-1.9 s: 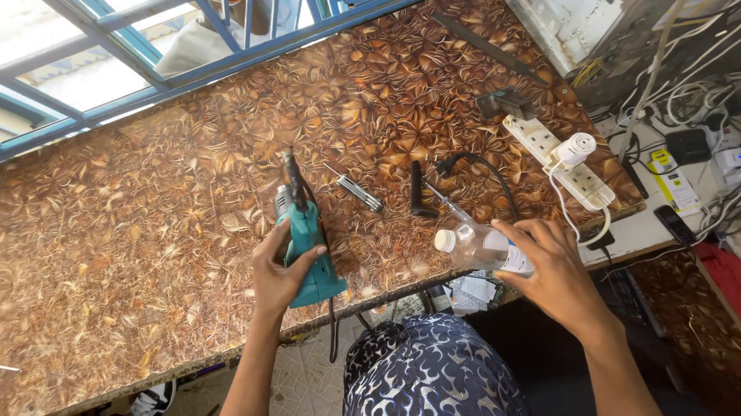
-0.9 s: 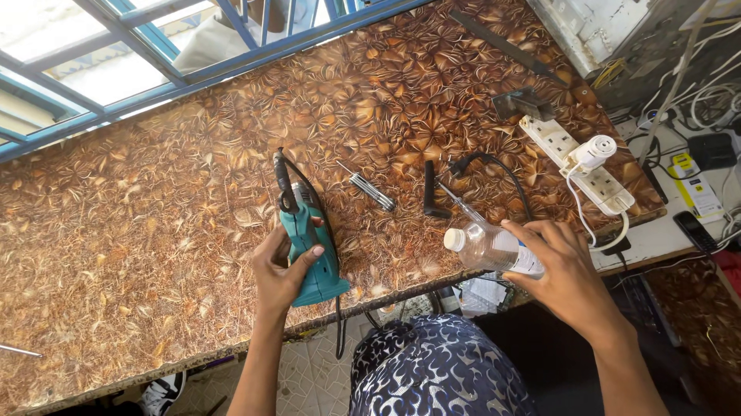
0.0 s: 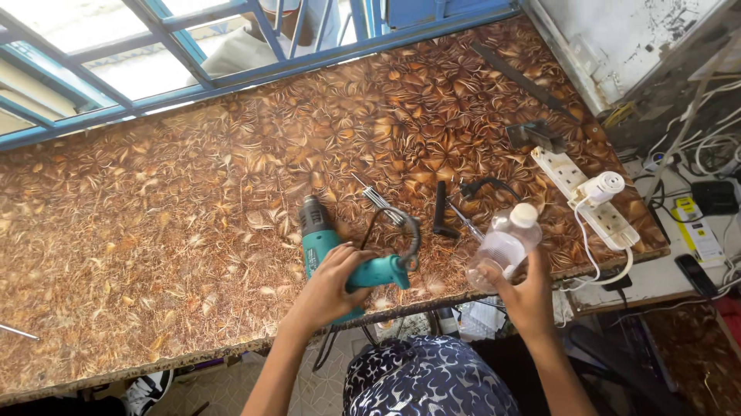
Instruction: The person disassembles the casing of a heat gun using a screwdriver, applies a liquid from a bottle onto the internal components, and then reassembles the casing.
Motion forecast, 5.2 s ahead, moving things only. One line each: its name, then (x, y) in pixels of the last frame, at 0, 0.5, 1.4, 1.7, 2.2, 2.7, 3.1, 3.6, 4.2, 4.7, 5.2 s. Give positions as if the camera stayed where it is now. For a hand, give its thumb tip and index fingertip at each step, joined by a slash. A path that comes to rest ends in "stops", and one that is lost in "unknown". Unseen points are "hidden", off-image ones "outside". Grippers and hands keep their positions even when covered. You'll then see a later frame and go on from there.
teal corded heat gun: (329, 261) (333, 262) (332, 269) (329, 268) (335, 265) (340, 265) (340, 261) (341, 260) (340, 260) (330, 259) (305, 276)
clear plastic bottle with white cap: (505, 246) (530, 217) (521, 210) stops
left hand: (374, 293)/(379, 259) (393, 291)/(393, 255) (381, 295)/(372, 262) (375, 298)/(366, 261) (367, 303)/(354, 265) (362, 303)/(352, 264) (357, 305)/(348, 266) (350, 307)/(337, 270) (354, 304)/(341, 268) (353, 283)/(346, 259) (291, 285)/(279, 285)
right hand: (481, 265)/(516, 228) (507, 228)/(546, 201) (400, 295)/(396, 257) (393, 296)/(387, 260) (382, 298)/(374, 259) (384, 299)/(375, 261) (380, 298)/(370, 260) (383, 296)/(374, 258) (378, 296)/(370, 260) (344, 341)/(344, 297) (391, 332)/(383, 324)

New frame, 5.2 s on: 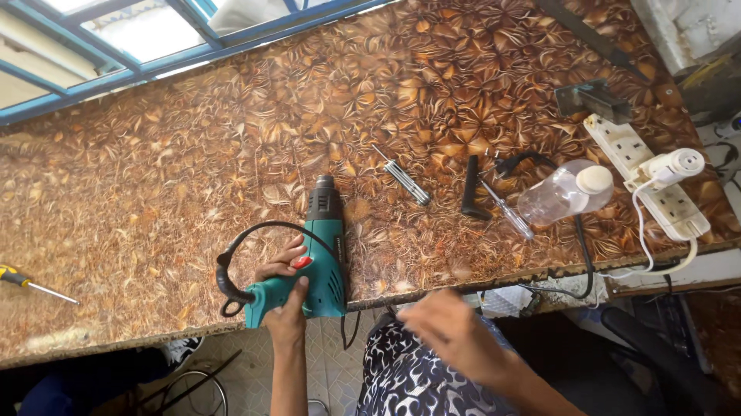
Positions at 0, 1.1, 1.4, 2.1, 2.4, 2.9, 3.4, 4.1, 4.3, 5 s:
teal corded heat gun: (317, 266) (296, 272) (295, 275) (294, 273) (293, 274) (294, 272) (294, 273) (313, 266) (321, 259) (330, 255)
clear plastic bottle with white cap: (564, 194) (372, 224) (382, 220) (385, 213) (379, 216) (378, 218) (394, 213) (448, 250) stops
left hand: (303, 275)/(290, 275) (298, 277)/(288, 278) (298, 280)/(288, 281) (300, 279)/(291, 281) (298, 280)/(290, 282) (299, 278)/(290, 282) (301, 279)/(293, 281) (320, 307)/(326, 269) (342, 296)/(343, 257) (345, 307)/(350, 272)
right hand: (408, 327)/(400, 316) (351, 254)/(367, 206) (356, 245)/(382, 199) (357, 238)/(389, 189) (357, 241)/(387, 192) (354, 247)/(382, 197) (366, 236)/(403, 189) (434, 278)/(449, 223) (442, 287)/(476, 214) (362, 307)/(357, 272)

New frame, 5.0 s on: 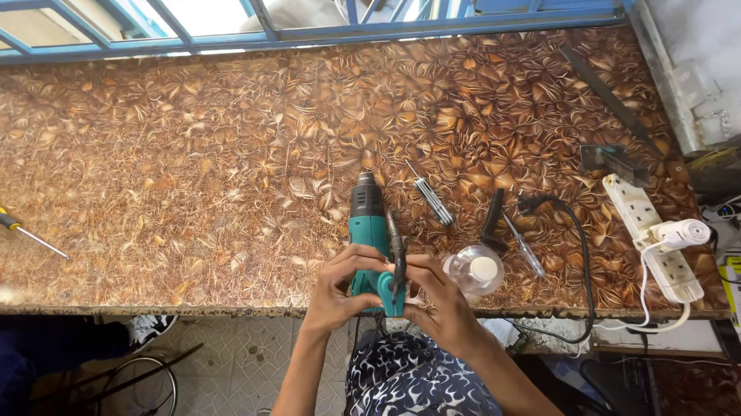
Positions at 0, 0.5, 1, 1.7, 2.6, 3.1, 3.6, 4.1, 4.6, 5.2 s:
teal corded heat gun: (372, 251) (363, 252) (359, 252) (368, 248) (370, 246) (362, 250) (355, 254) (334, 255) (321, 250) (312, 255)
clear plastic bottle with white cap: (474, 272) (474, 272) (474, 272) (474, 272) (474, 272) (474, 272) (474, 272) (469, 268) (525, 212) (471, 169)
left hand: (384, 303)/(389, 270) (356, 298)/(369, 267) (341, 293)/(356, 266) (349, 281)/(350, 262) (363, 287)/(364, 263) (359, 297)/(363, 265) (368, 285)/(361, 267) (278, 268)/(277, 257) (342, 309)/(298, 295) (132, 333)/(133, 325)
right hand: (391, 308)/(393, 272) (391, 307)/(403, 269) (386, 309)/(398, 272) (377, 309)/(389, 267) (374, 302)/(378, 258) (378, 300)/(372, 257) (374, 316)/(370, 278) (450, 289)/(480, 242) (498, 227)/(547, 196) (451, 185)/(487, 150)

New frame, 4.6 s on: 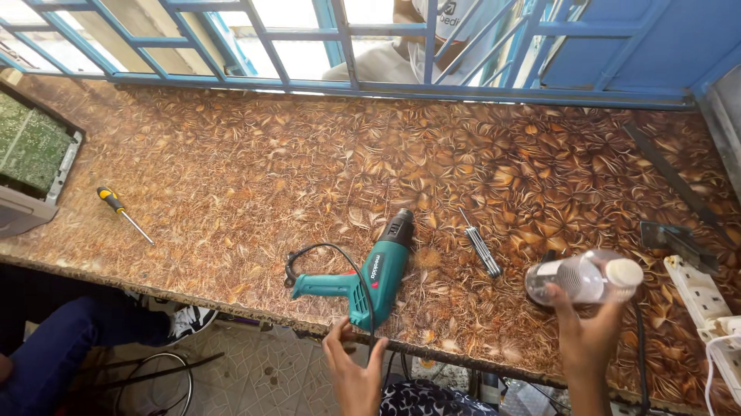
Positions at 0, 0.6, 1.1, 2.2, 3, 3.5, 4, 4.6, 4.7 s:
teal corded heat gun: (375, 280) (366, 283) (373, 282) (416, 236) (407, 264) (397, 264) (399, 264) (410, 269) (410, 271)
clear plastic bottle with white cap: (581, 278) (529, 228) stops
left hand: (385, 340)/(346, 318) (205, 320)/(207, 313) (345, 301)/(346, 276) outside (459, 312)/(457, 306) (437, 282)/(446, 253) (443, 281)/(451, 251) (442, 276)/(448, 246) (442, 275)/(448, 246)
right hand: (552, 288)/(606, 267) (508, 240)/(546, 213) (416, 322)/(429, 290) (439, 239)/(448, 204) (471, 304)/(465, 273) (463, 285)/(469, 242) (462, 279)/(476, 240) (518, 267)/(549, 250) (540, 245)/(602, 232)

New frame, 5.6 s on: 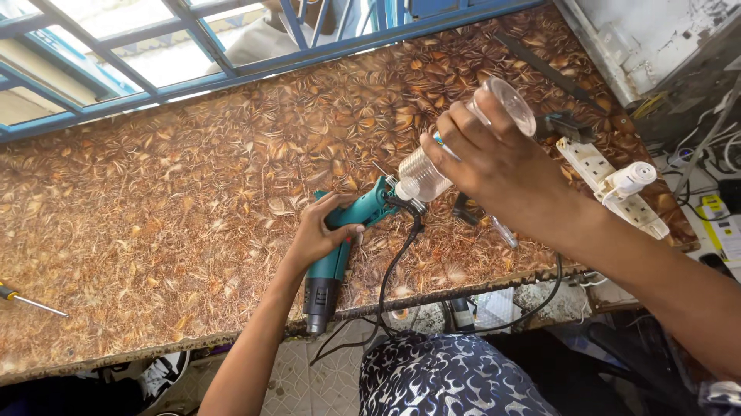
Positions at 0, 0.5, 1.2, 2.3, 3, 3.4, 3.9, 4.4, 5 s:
teal corded heat gun: (338, 243) (332, 246) (331, 247) (329, 247) (330, 247) (343, 242) (344, 237) (337, 230) (316, 221)
clear plastic bottle with white cap: (463, 141) (450, 160) (454, 143) (452, 178) (487, 167) (507, 203) (459, 255) (414, 260) (447, 234)
left hand: (366, 229)/(360, 197) (361, 227)/(358, 197) (361, 229)/(359, 197) (361, 228)/(358, 195) (363, 231)/(361, 199) (390, 233)/(390, 198) (398, 225)/(398, 190) (388, 221)/(388, 190) (280, 199)/(288, 187)
right hand: (486, 152)/(430, 135) (454, 183)/(450, 176) (467, 157)/(450, 160) (448, 185)/(439, 175) (472, 176)/(472, 169) (541, 214)/(499, 179) (436, 284)/(464, 245) (387, 277)/(406, 238) (414, 253)/(458, 216)

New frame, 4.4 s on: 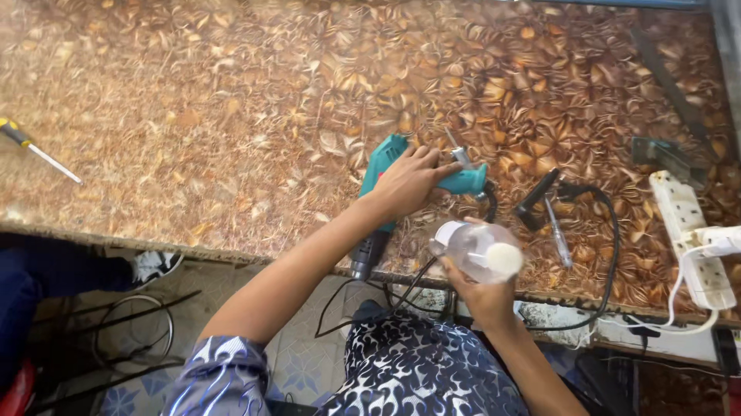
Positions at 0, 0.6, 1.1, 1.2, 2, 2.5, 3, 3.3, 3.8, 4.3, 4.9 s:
clear plastic bottle with white cap: (476, 251) (523, 237) (388, 40) (372, 39) (465, 137) (562, 245) (593, 264) (608, 248) (583, 260) (626, 312) (665, 300)
left hand: (450, 198)/(463, 165) (359, 139)/(369, 129) (331, 194)/(328, 167) (322, 174)/(311, 143) (201, 228)/(230, 215) (337, 191)/(333, 173) (459, 215)/(472, 180) (464, 213)/(469, 184) (460, 212)/(464, 187) stops
right hand: (440, 259)/(476, 226) (482, 244)/(543, 221) (369, 68)/(387, 34) (354, 68)/(374, 24) (435, 167)/(480, 114) (524, 260)/(571, 231) (555, 278)/(611, 251) (568, 252)/(634, 230) (545, 259)/(616, 251) (579, 296)/(654, 303) (613, 290)/(687, 289)

